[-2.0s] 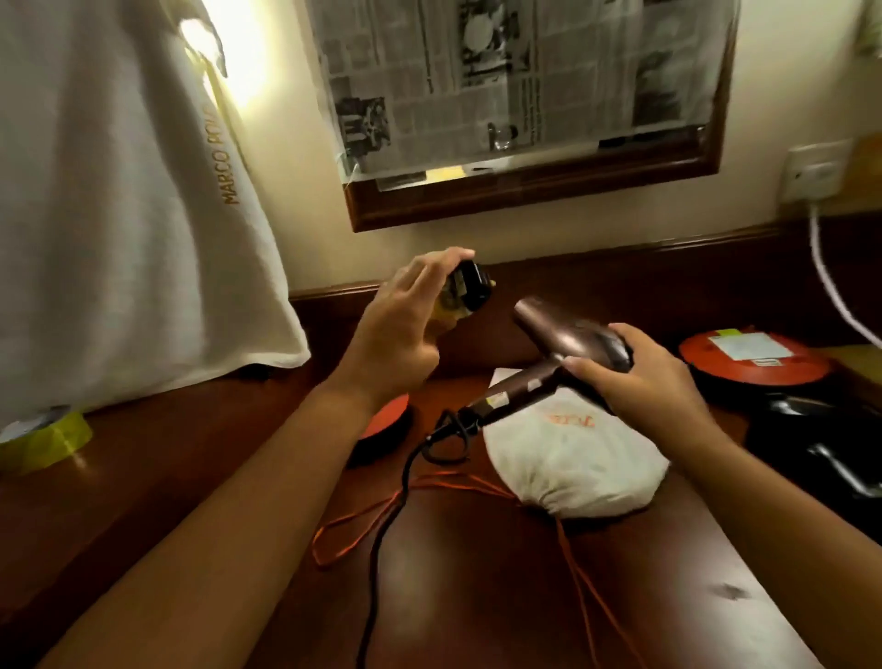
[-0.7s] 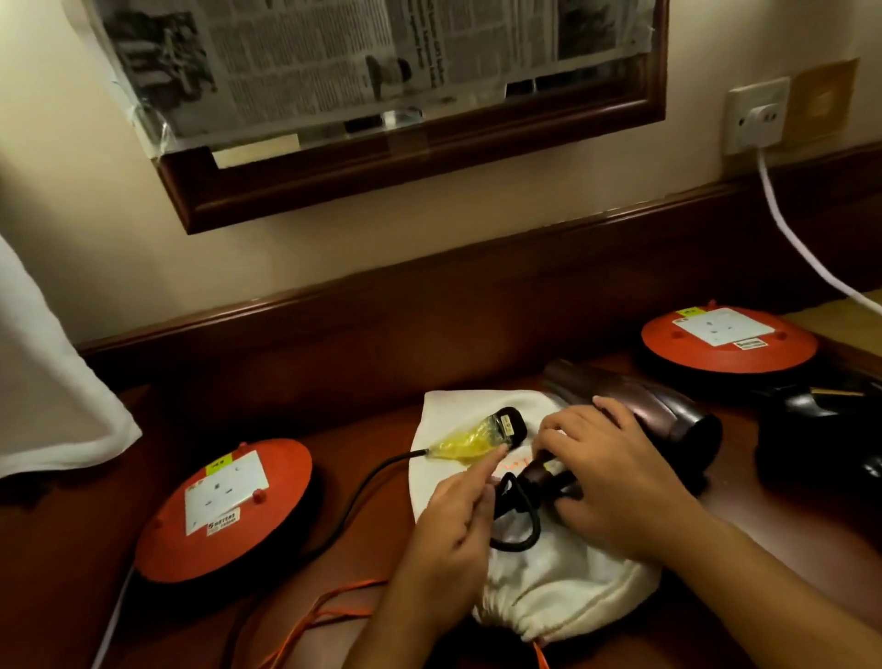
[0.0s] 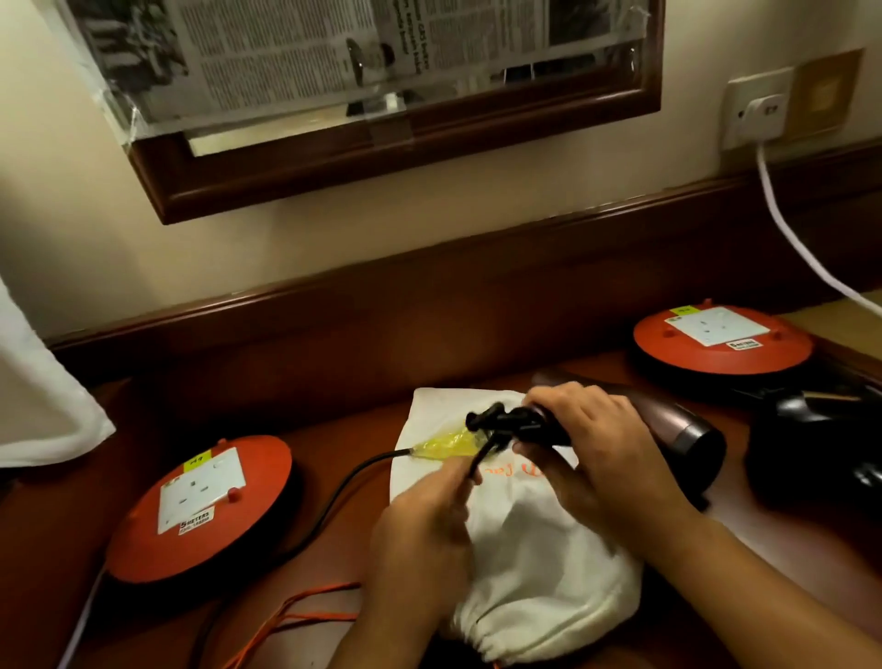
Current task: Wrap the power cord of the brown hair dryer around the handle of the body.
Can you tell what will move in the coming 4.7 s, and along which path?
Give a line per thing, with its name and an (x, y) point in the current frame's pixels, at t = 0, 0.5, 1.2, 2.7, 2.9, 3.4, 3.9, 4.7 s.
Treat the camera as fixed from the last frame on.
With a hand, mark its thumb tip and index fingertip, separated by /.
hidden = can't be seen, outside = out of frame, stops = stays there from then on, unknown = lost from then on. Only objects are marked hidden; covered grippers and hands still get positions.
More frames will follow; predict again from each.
brown hair dryer with cord: (637, 425) (668, 425) (690, 428) (688, 431) (689, 429) (706, 433) (695, 427) (712, 430)
left hand: (454, 503)/(482, 485) (533, 452)/(517, 483) (569, 523)/(527, 548) (555, 431)/(531, 448) (516, 422)/(509, 431) (531, 496)/(522, 508) (585, 470)/(552, 477) (544, 455)/(563, 448)
right hand: (519, 443)/(527, 405) (550, 441)/(555, 423) (563, 432)/(574, 422) (571, 456)/(563, 443) (577, 464)/(571, 446) (584, 461)/(588, 448) (575, 465)/(579, 451) (593, 467)/(600, 452)

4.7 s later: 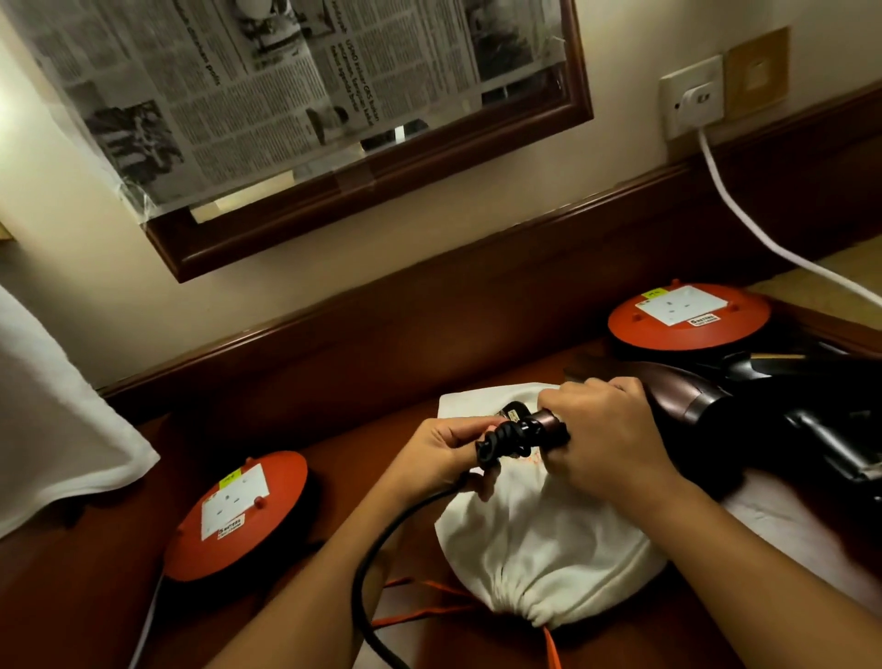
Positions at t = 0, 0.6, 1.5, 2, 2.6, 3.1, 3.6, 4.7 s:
brown hair dryer with cord: (648, 403) (655, 406) (672, 404) (660, 405) (662, 404) (665, 406) (659, 397) (659, 393)
left hand: (505, 441)/(523, 433) (515, 490)/(508, 496) (510, 431)/(518, 468) (537, 414)/(513, 424) (502, 424)/(514, 439) (573, 470)/(548, 465) (507, 373)/(510, 381) (576, 450)/(594, 454)
right hand: (550, 446)/(555, 433) (546, 442)/(546, 428) (554, 431)/(558, 416) (551, 429)/(544, 415) (555, 448)/(547, 431) (554, 431)/(551, 414) (564, 421)/(550, 413) (542, 405)/(548, 404)

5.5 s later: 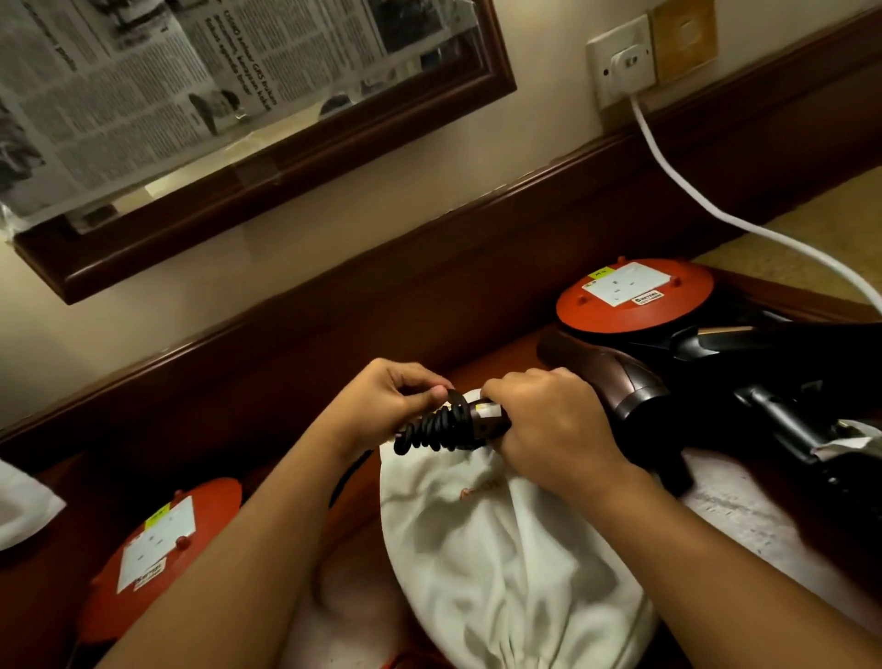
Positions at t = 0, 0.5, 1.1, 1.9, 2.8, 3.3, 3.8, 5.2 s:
brown hair dryer with cord: (604, 386) (613, 376) (618, 384) (591, 378) (486, 280) (432, 257) (369, 264) (322, 360)
left hand: (446, 394)/(454, 398) (470, 410)/(462, 427) (431, 439)/(449, 439) (352, 410)/(374, 414) (336, 460)/(336, 425) (233, 383)/(226, 375) (205, 481)/(240, 488) (224, 522)/(285, 525)
right hand: (495, 427)/(500, 419) (495, 393)/(499, 370) (496, 414)/(501, 392) (519, 416)/(503, 408) (352, 338)/(333, 305) (315, 359)/(287, 342) (267, 468)/(230, 446) (108, 514)/(97, 461)

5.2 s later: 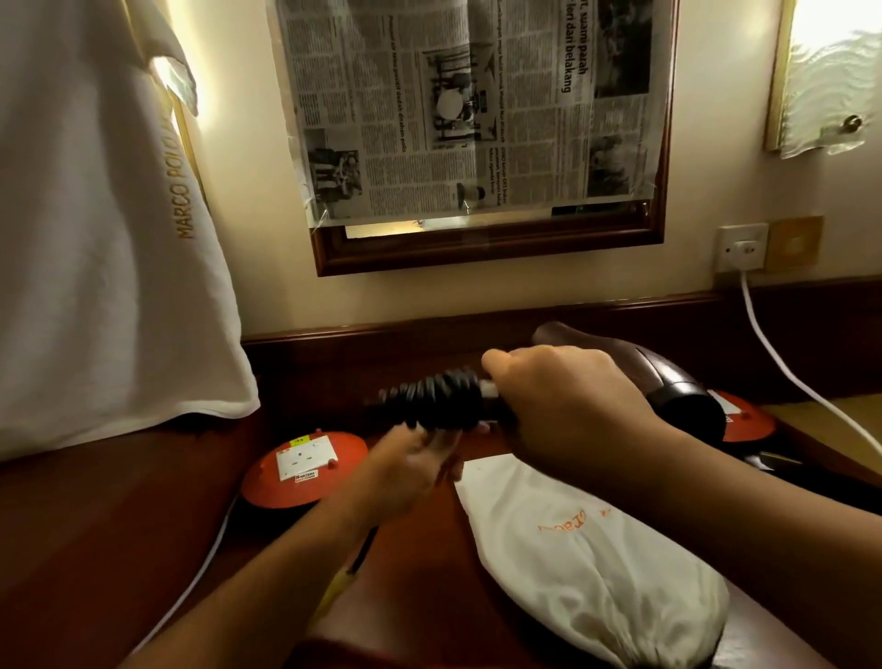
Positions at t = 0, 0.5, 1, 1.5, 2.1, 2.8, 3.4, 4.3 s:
brown hair dryer with cord: (627, 372) (632, 386) (625, 382) (639, 377) (629, 441) (451, 472) (258, 554) (258, 552)
left hand: (470, 441)/(489, 459) (492, 414)/(486, 412) (456, 413)/(480, 424) (519, 455)/(541, 484) (488, 482)/(499, 462) (321, 541)/(303, 532) outside/(141, 596) (170, 629)/(161, 583)
right hand: (481, 405)/(484, 379) (518, 410)/(510, 393) (502, 430)/(488, 415) (515, 397)/(504, 365) (538, 496)/(519, 490) (382, 560)/(365, 553) (232, 646)/(229, 644) (260, 645)/(219, 574)

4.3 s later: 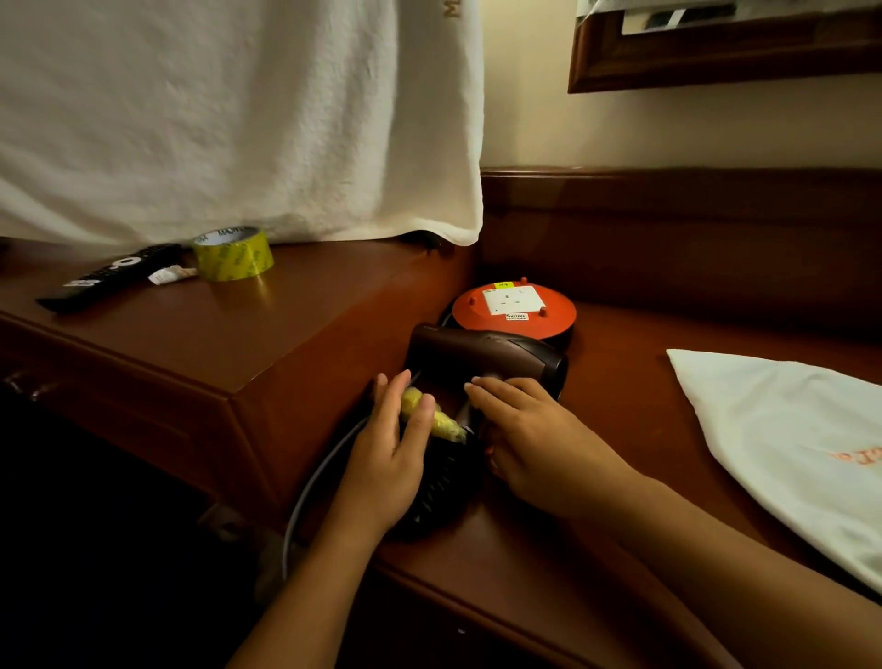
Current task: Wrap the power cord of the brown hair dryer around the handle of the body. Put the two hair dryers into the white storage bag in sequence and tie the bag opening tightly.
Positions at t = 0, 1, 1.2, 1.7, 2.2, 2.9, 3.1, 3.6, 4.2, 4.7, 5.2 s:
white drawstring storage bag: (799, 444) (799, 444) (799, 444) (732, 395) (704, 369) (720, 374) (731, 375) (752, 376) (783, 387) stops
left hand: (431, 398)/(414, 363) (580, 483)/(584, 428) (763, 516)/(782, 463) (845, 502)/(815, 460) (799, 422)/(793, 410) (718, 405)/(714, 398) (690, 394)/(707, 376) (636, 375)/(647, 364) (610, 420)/(638, 387) (483, 453)/(449, 404) (497, 446)/(478, 415)
right hand: (491, 440)/(462, 371) (697, 516)/(679, 433) (845, 561)/(825, 478) outside (813, 415)/(801, 422) outside/(869, 426) outside outside (690, 459)/(680, 403) (500, 437)/(490, 391) (539, 448)/(504, 395)

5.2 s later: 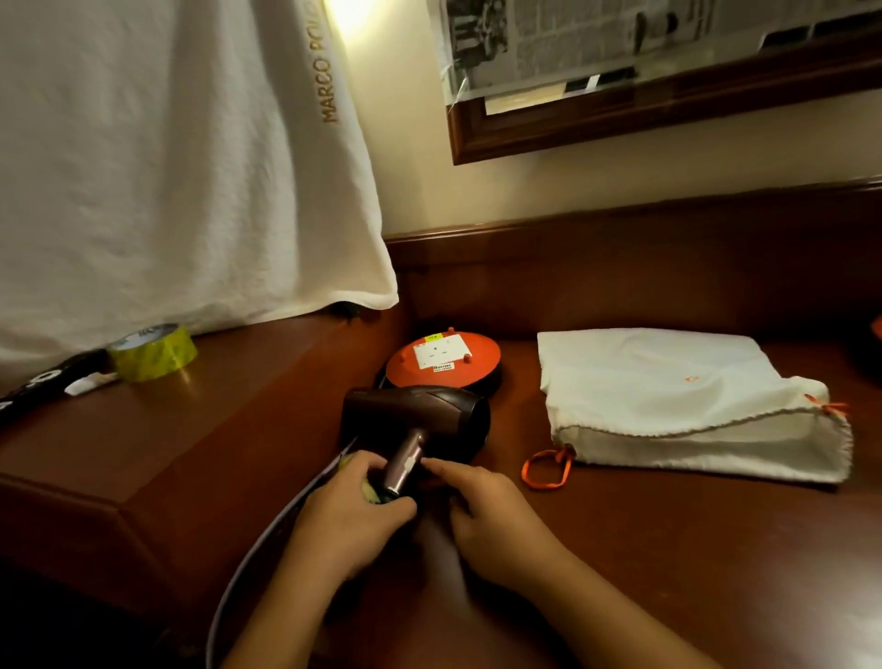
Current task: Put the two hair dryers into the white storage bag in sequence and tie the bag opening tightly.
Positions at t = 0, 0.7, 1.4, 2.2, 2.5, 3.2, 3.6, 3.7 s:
brown hair dryer with cord: (413, 435) (625, 461) (672, 428) (633, 394) (600, 439) (641, 422) (655, 413) (653, 412)
white drawstring storage bag: (682, 400) (674, 368) (693, 351) (706, 368) (692, 381) (672, 368) (696, 364) (704, 366)
left hand: (415, 505)/(396, 476) (548, 590)/(560, 512) (631, 498)/(655, 445) (688, 379)/(676, 410) (660, 436)/(628, 432) (671, 444)/(647, 396) (680, 434)/(675, 374) (685, 431)/(670, 386)
right hand: (459, 499)/(421, 451) (676, 436)/(669, 388) (772, 351)/(763, 343) (808, 359)/(801, 341) (665, 437)/(653, 425) (690, 451)/(684, 374) (720, 442)/(717, 368) (735, 442)/(730, 365)

